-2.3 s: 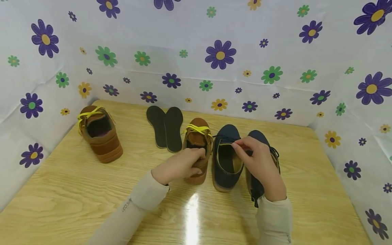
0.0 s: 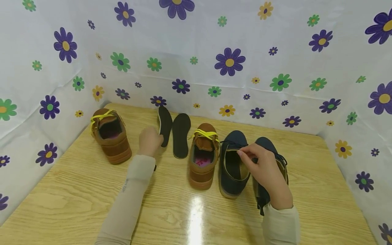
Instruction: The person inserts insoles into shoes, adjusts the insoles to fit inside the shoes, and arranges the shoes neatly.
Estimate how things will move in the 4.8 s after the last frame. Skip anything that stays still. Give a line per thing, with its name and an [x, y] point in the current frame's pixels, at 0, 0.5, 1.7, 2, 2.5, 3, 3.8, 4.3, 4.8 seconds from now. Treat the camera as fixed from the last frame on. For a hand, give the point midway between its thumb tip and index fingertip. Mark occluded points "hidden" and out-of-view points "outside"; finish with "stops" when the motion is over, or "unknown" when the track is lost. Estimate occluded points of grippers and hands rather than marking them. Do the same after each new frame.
black insole: [165, 126] [165, 127] [228, 114] [244, 116] [252, 112] [216, 126] [224, 144] [230, 141] [232, 146]
left hand: [155, 137] [157, 126] [202, 140] [211, 151] [217, 150] [194, 125] [182, 126] [189, 130] [199, 137]
right hand: [230, 152] [229, 152] [215, 143] [221, 140] [229, 138] [215, 152] [236, 153] [240, 144] [230, 145]

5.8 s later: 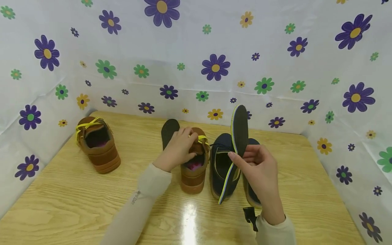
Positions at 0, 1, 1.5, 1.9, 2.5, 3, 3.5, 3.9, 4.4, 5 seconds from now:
black insole: [237, 146] [214, 190] [201, 179] [195, 173] [194, 169] [191, 171] [193, 157] [195, 159] [194, 157] [193, 152]
left hand: [190, 146] [188, 139] stops
right hand: [229, 150] [206, 172] [196, 163] [191, 159] [190, 152] [187, 154] [184, 171] [185, 179] [187, 172] [185, 159]

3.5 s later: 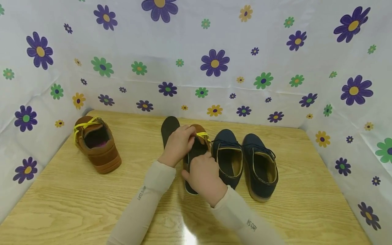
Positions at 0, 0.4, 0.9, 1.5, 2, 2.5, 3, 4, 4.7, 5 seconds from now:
black insole: [194, 154] [197, 156] [196, 155] [194, 150] [194, 149] [194, 149] [195, 147] hidden hidden hidden
right hand: [186, 169] [187, 176] [190, 169] [187, 157] [189, 154] [188, 158] [190, 153] stops

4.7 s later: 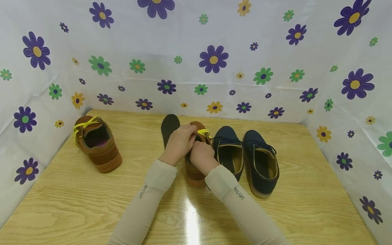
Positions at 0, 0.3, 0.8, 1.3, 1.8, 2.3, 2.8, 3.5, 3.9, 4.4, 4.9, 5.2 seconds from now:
left hand: [190, 135] [189, 135] [190, 135] [189, 135] [190, 135] [184, 139] [183, 135] [123, 117] [80, 137] [82, 145] [82, 146] [88, 146]
right hand: [189, 150] [188, 150] [188, 149] [188, 150] [188, 150] [184, 161] [182, 163] [177, 165] stops

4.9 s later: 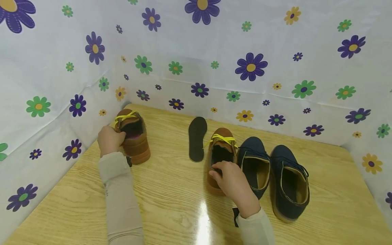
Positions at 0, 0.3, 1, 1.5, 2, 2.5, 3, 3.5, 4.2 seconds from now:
black insole: [197, 139] [197, 139] [197, 139] [197, 139] [197, 139] [197, 139] [197, 139] [215, 134] [211, 138]
brown shoe with yellow laces: [134, 135] [139, 136] [165, 142] [174, 144] [178, 145] stops
left hand: [120, 135] [124, 136] [146, 138] [156, 140] [160, 140] [164, 140] [168, 139] [200, 145] [197, 157]

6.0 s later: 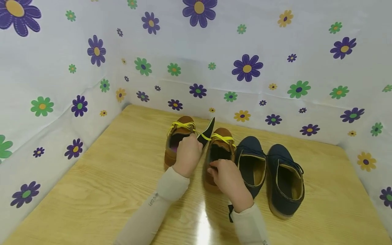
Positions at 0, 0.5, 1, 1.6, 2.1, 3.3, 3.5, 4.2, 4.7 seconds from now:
black insole: [206, 134] [208, 130] [223, 139] [227, 138] [228, 134] [210, 132] [207, 129] [213, 139] [213, 139]
left hand: [191, 142] [193, 140] [206, 146] [223, 150] [195, 125] [171, 113] [171, 114] [189, 125] [183, 124]
right hand: [201, 166] [204, 152] [216, 140] [223, 139] [231, 138] [244, 135] [240, 134] [213, 145] [212, 148]

